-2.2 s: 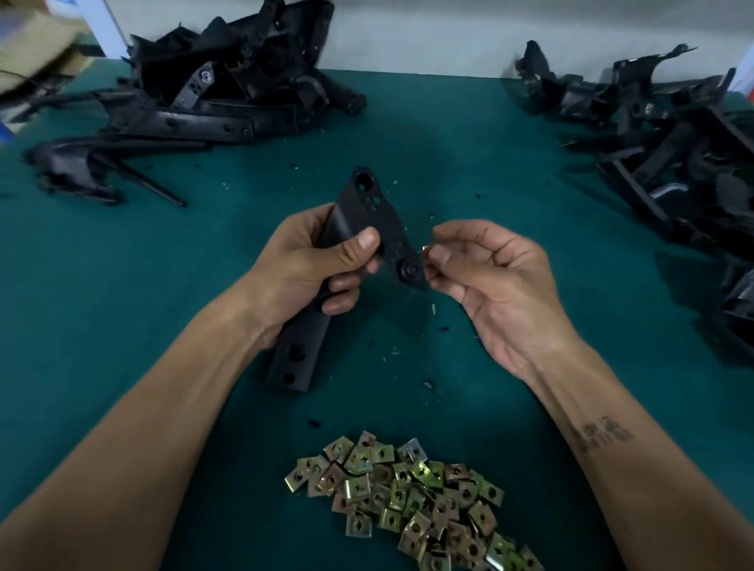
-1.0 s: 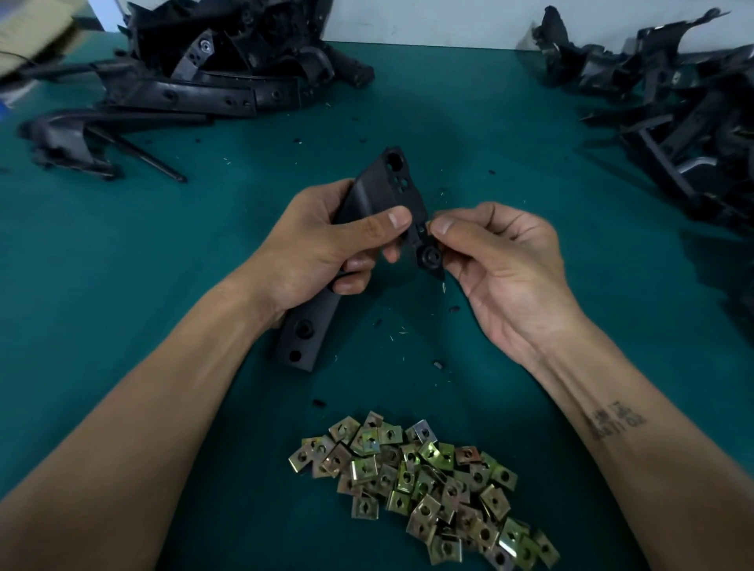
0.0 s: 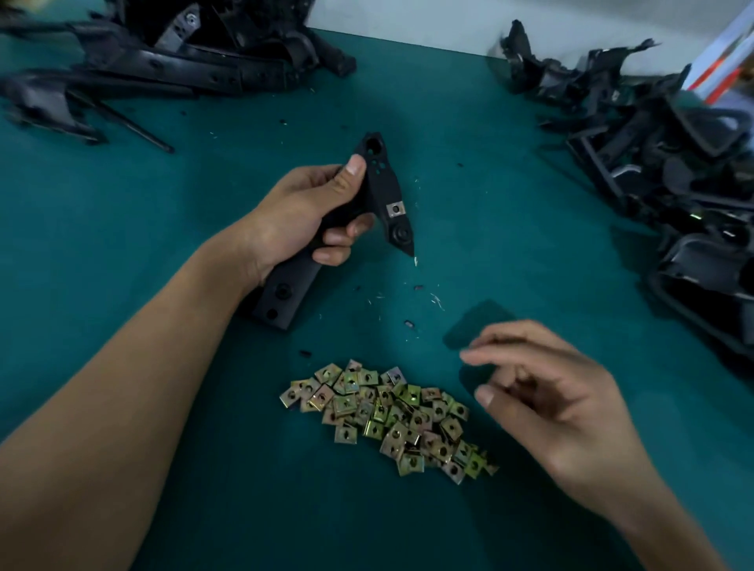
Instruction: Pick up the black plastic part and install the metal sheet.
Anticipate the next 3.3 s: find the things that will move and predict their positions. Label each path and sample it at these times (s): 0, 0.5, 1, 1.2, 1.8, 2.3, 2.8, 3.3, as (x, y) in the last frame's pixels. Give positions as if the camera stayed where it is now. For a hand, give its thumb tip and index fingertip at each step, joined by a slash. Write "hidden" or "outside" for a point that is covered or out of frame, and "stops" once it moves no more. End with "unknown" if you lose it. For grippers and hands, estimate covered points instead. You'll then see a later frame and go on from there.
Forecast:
small brass metal clip: (396, 210) (398, 210) (398, 215) (401, 221) (402, 223) stops
small brass metal clip: hidden (474, 390) (420, 186) (420, 176) (405, 175) stops
left hand: (363, 161)/(368, 196) (365, 162)/(372, 201) (366, 168)/(380, 200) (374, 185)/(381, 213) (376, 191)/(376, 214) (376, 193)/(372, 217) (375, 195)/(367, 216) (379, 194)/(376, 213)
right hand: (472, 393)/(463, 370) (484, 386)/(470, 392) (421, 200)/(426, 184) (417, 187)/(425, 171) (405, 182)/(416, 172) (402, 186)/(410, 178) (396, 178)/(401, 177) (396, 180)/(398, 175)

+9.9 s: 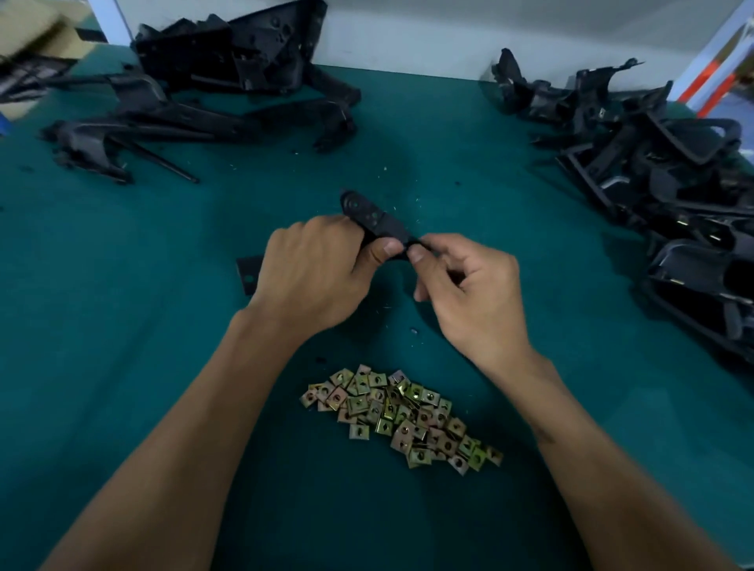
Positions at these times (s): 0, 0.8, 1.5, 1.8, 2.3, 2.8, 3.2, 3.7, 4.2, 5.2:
small brass metal clip: hidden (431, 399) (414, 219) (409, 224) (412, 227) (405, 227) (409, 227) (397, 231) (392, 228) (393, 227)
small brass metal clip: hidden hidden (421, 379) (421, 379) (421, 379) (421, 379) (421, 379) (421, 379) (421, 379) (414, 358)
left hand: (403, 239)/(355, 251) (400, 241)/(346, 270) (386, 227)/(340, 255) (388, 229)/(344, 254) (389, 229)/(343, 255) (389, 228)/(346, 251) (391, 227)/(348, 251) (384, 221)/(342, 251) (377, 216)/(335, 250) (377, 216)/(343, 243)
right hand: (418, 244)/(409, 253) (430, 399)/(441, 400) (416, 229)/(416, 216) (414, 228)/(414, 214) (414, 227)/(416, 220) (407, 229)/(418, 225) (411, 224)/(412, 217) (403, 227)/(408, 232) (432, 284)/(423, 266) (412, 362)/(410, 357)

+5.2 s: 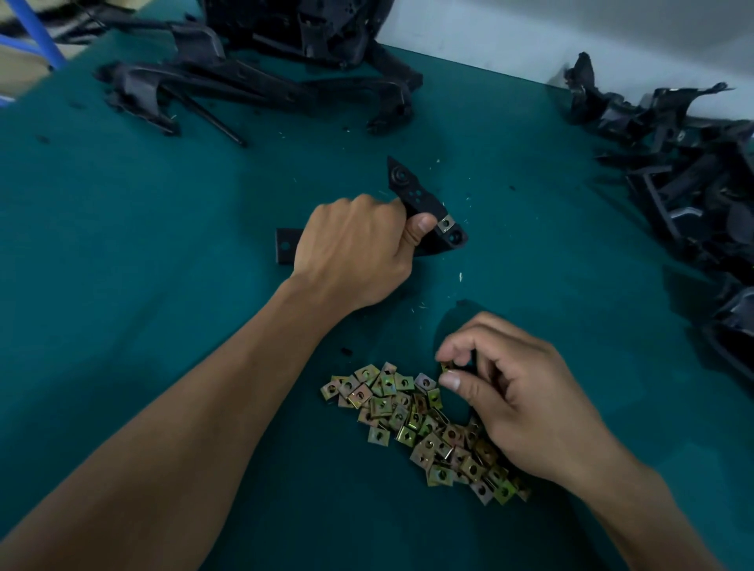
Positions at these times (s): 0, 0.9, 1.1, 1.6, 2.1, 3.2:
black plastic bracket: (401, 221) (414, 226) (420, 229) stops
small brass metal clip: (447, 224) (458, 240) (464, 243) stops
small brass metal clip: (447, 367) (471, 201) (458, 199) (451, 202) stops
left hand: (432, 209)/(389, 232) (443, 223)/(395, 243) (451, 229)/(403, 245) (454, 229)/(409, 242) (456, 233)/(410, 243) (455, 228)/(408, 250)
right hand: (443, 372)/(443, 366) (470, 209)/(469, 189) (464, 201)/(470, 196) (456, 204)/(465, 202) stops

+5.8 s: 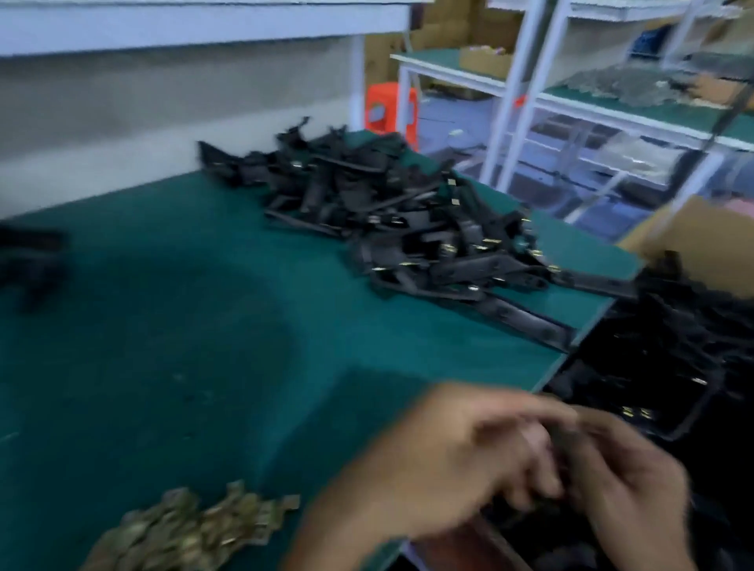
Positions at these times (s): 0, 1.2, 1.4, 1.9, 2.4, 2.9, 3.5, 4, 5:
black plastic bracket: (29, 259) (59, 271) (92, 273) (92, 293) (134, 354) (120, 330) (126, 375) (115, 367) (115, 369)
small brass metal clip: (232, 490) (232, 490) (232, 490) (232, 490) (232, 490) (232, 490) (237, 494) (196, 439) hidden
left hand: (514, 378)/(539, 369) outside outside/(8, 356) outside/(78, 315) (69, 364)/(51, 362) (44, 306)/(74, 374) (103, 357)/(90, 409) (89, 351)/(65, 409) (74, 350)/(58, 415)
right hand: (552, 434)/(541, 425) (60, 260)/(81, 263) (77, 276)/(92, 269) (134, 305)/(109, 284) (153, 349)/(123, 301) (103, 366)/(98, 354) (244, 490)/(217, 496) (198, 442)/(184, 430) (168, 439)/(188, 454)

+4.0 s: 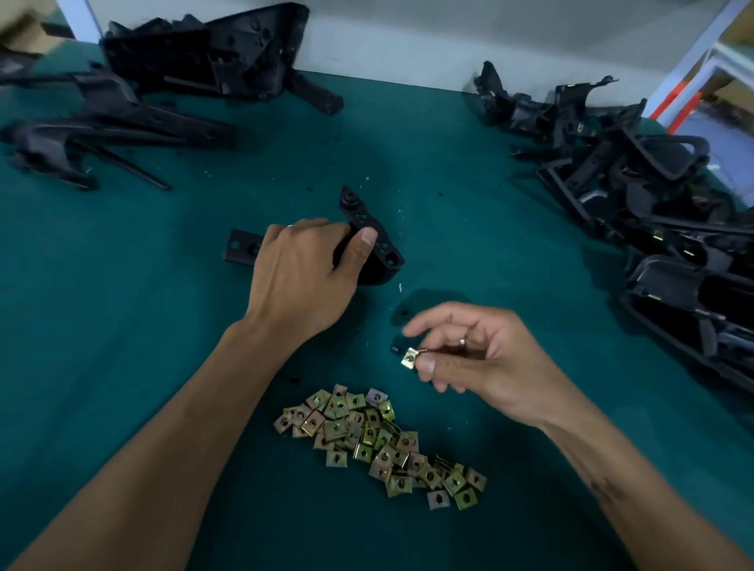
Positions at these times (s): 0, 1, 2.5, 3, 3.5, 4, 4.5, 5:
black plastic bracket: (344, 244) (339, 244) (337, 230) (334, 230) (327, 226) (324, 230) (318, 228) (337, 234)
small brass metal clip: (410, 358) hidden (358, 374) (358, 374) (358, 374) (358, 374) (364, 364) (444, 199)
small brass metal clip: hidden hidden (388, 230) (381, 233) (377, 231) (365, 230) (360, 226) (381, 248)
left hand: (366, 226)/(331, 266) (360, 219)/(324, 267) (363, 220)/(340, 251) (356, 219)/(339, 246) (351, 215)/(334, 243) (347, 211)/(327, 248) (323, 199)/(305, 250) (346, 214)/(325, 258)
right hand: (416, 364)/(409, 345) (410, 350)/(426, 377) (389, 227)/(396, 215) (381, 231)/(389, 229) (391, 235)/(388, 233) (400, 250)/(379, 234) (363, 371)/(355, 365) (446, 210)/(449, 202)

